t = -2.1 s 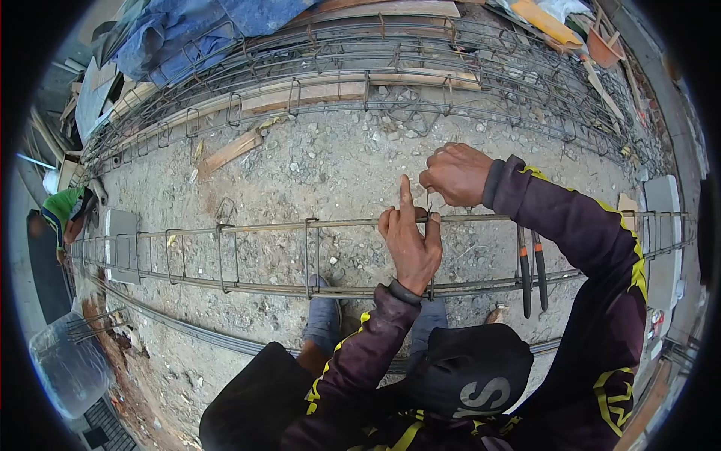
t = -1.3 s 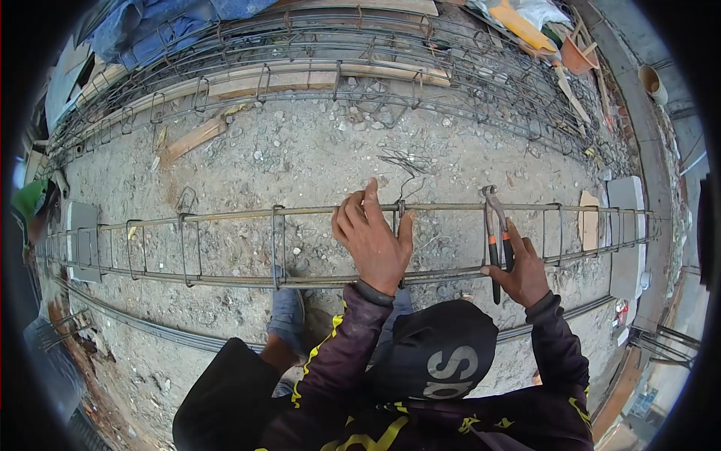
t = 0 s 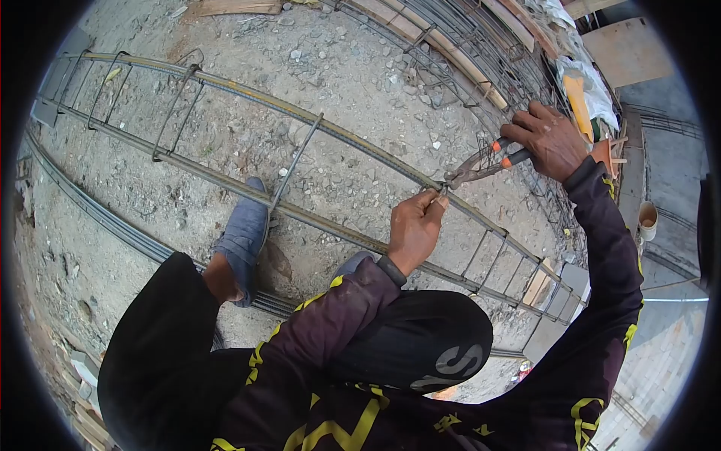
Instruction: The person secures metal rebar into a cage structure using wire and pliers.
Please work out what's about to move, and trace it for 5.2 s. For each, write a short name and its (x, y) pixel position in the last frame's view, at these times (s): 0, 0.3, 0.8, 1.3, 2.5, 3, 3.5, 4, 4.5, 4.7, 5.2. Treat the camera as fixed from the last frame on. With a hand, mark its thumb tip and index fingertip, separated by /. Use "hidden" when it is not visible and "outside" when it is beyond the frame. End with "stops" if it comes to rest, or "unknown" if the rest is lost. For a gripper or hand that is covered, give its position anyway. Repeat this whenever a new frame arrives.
pliers with black and orange handles: (501, 156) (483, 146) (439, 156) (431, 163) (494, 157) (495, 160) (471, 144) (441, 163) (500, 199) (491, 219) (504, 218)
thin tie wire strands: (479, 158) (469, 154) (443, 144) (434, 149) (471, 167) (471, 169) (458, 154) (436, 166) (472, 201) (457, 213) (474, 210)
left hand: (442, 200)/(435, 214) (442, 203)/(438, 211) (436, 205)/(432, 204) (432, 207)/(430, 208) (437, 200)/(438, 202) (438, 199)/(438, 202) (439, 202)/(438, 203) (429, 208)/(429, 208) (438, 204)/(437, 203) (429, 216)/(424, 205) (514, 281)/(558, 241)
right hand: (528, 144)/(506, 129) (498, 136)/(484, 130) (431, 154)/(429, 147) (416, 162)/(419, 158) (519, 158)/(492, 148) (517, 158)/(487, 151) (478, 138)/(467, 134) (443, 169)/(440, 161) (508, 227)/(509, 219) (490, 246)/(493, 234) (503, 236)/(509, 219)

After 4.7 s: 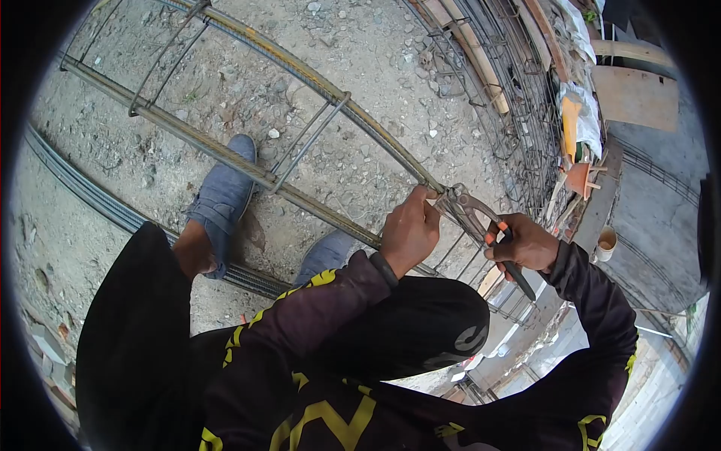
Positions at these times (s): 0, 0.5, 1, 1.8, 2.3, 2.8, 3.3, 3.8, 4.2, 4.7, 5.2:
pliers with black and orange handles: (495, 232) (503, 231) (525, 223) (521, 228) (519, 205) (518, 196) (521, 201) (514, 204) (524, 205) (524, 213) (531, 209)
thin tie wire strands: (467, 221) (479, 217) (495, 211) (488, 204) (483, 199) (485, 197) hidden hidden hidden hidden hidden
left hand: (435, 215)/(430, 202) (513, 297)/(560, 275) (519, 284)/(557, 264) (528, 221)/(548, 179) (539, 221)/(543, 185) (551, 255)/(577, 202) (537, 216)/(545, 190) (538, 204)/(544, 188) (549, 222)/(554, 195) (542, 222)/(562, 170) (546, 219)/(572, 148)
right hand: (490, 257)/(493, 245) (499, 247)/(505, 232) (527, 247)/(529, 254) (563, 244)/(563, 225) (549, 231)/(551, 214) (558, 210)/(558, 205) (565, 209)/(574, 185) (552, 225)/(558, 211) (570, 221)/(572, 200) (562, 235)/(572, 224) (572, 211)/(578, 195)

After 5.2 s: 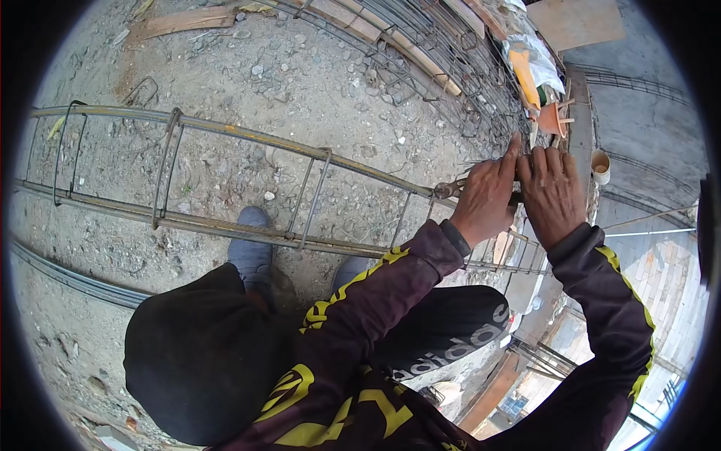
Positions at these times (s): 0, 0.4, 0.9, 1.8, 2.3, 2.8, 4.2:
pliers with black and orange handles: (493, 194) (492, 197) (461, 187) (475, 166) (437, 205) (442, 235) (446, 239)
thin tie wire strands: hidden hidden (478, 189) (551, 184) (554, 116) (454, 144) (288, 292)
left hand: (511, 194)/(512, 132) (494, 213)/(507, 157) (472, 199)/(501, 157) (551, 190)/(537, 180) (553, 127)/(525, 125) (442, 157)/(420, 179) (276, 283)/(273, 277)
right hand: (529, 181)/(529, 168) (524, 219)/(526, 188) (506, 275)/(510, 253) (504, 252)/(497, 225) (464, 248)/(464, 218) (464, 251)/(496, 200) (337, 310)/(353, 276)

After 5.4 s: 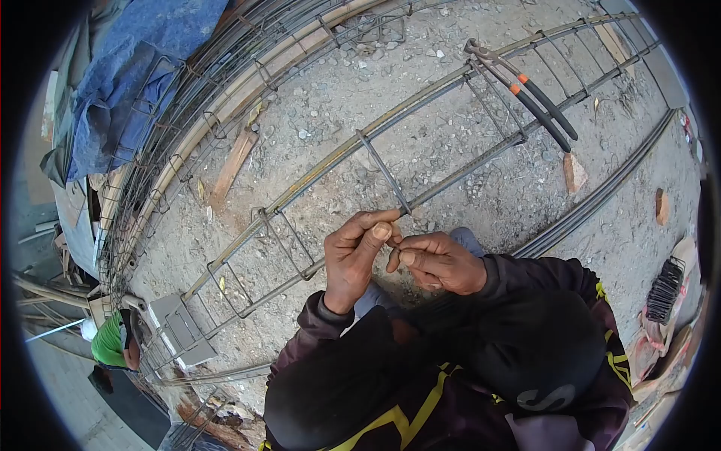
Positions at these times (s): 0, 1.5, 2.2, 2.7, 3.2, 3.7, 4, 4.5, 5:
thin tie wire strands: (397, 241) (438, 231) (428, 234) (425, 239) (415, 222) (410, 220) (411, 219) (412, 225) (420, 225)
left hand: (387, 230)/(392, 213) (394, 238)/(394, 229) (395, 249)/(395, 251) (400, 252)/(389, 241) (388, 207)/(387, 205) (398, 212)/(389, 199) (403, 216)/(392, 203) (410, 210)/(398, 203) (414, 226)/(397, 207)
right hand: (405, 256)/(391, 272) (431, 237)/(418, 227) (444, 230)/(430, 221) (437, 244)/(425, 248) (423, 228)/(410, 230) (415, 224)/(401, 229) (414, 221)/(399, 225) (418, 237)/(406, 237) (447, 245)/(443, 229)

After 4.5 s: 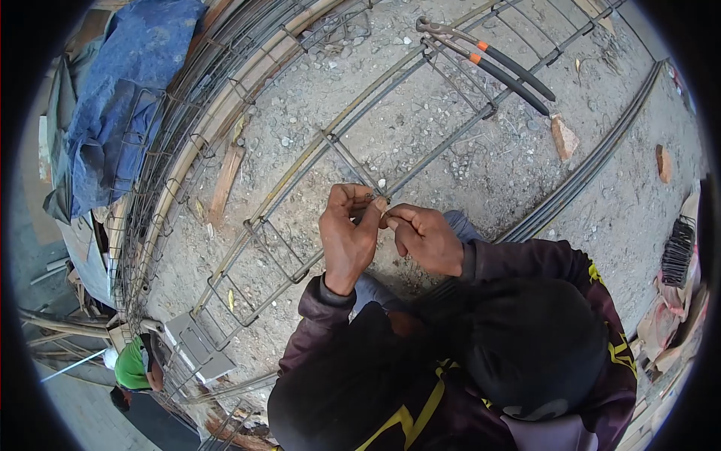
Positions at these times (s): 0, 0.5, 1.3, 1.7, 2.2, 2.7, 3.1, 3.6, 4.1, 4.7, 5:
thin tie wire strands: (385, 214) (389, 213) (368, 174) (372, 171) (375, 166) (393, 175) (409, 158) (417, 157) (413, 154) (410, 163) (410, 175)
left hand: (379, 199)/(367, 194) (385, 215)/(365, 198) (380, 205)/(367, 193) stops
right hand: (393, 226)/(384, 227) (419, 230)/(412, 214) (368, 170)/(366, 158) (371, 163)/(372, 155) (370, 156)/(372, 151) (395, 170)/(398, 163) (466, 158)/(470, 142) (427, 166)/(450, 118) (424, 171)/(419, 148) (423, 173)/(420, 158) (422, 181)/(414, 180)

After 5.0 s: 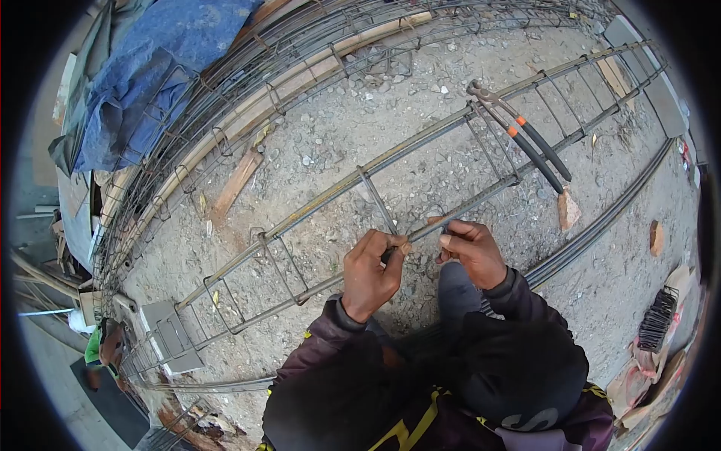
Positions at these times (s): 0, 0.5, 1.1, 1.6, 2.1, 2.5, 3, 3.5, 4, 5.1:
pliers with black and orange handles: (517, 127) (517, 127) (517, 127) (517, 127) (517, 127) (517, 127) (517, 127) (517, 127) (517, 127) (517, 162)
thin tie wire strands: (434, 229) (432, 237) (419, 242) (411, 252) (406, 251) (418, 239) (422, 260) (422, 261) (418, 238) (437, 274)
left hand: (403, 247)/(399, 243) (405, 246)/(400, 234) (405, 248)/(400, 227) (409, 252)/(399, 231) (387, 282)/(379, 250) (406, 246)/(405, 243) (396, 246)/(395, 252) (400, 246)/(397, 245) (392, 248)/(395, 250) (391, 226)/(393, 251)
right hand: (443, 236)/(435, 232) (448, 242)/(443, 229) (430, 248)/(413, 241) (420, 262)/(410, 254) (408, 256)/(398, 242) (407, 251)/(410, 246) (426, 275)/(430, 272) (417, 282)/(425, 284) (417, 237)/(423, 238) (528, 205)/(523, 176)

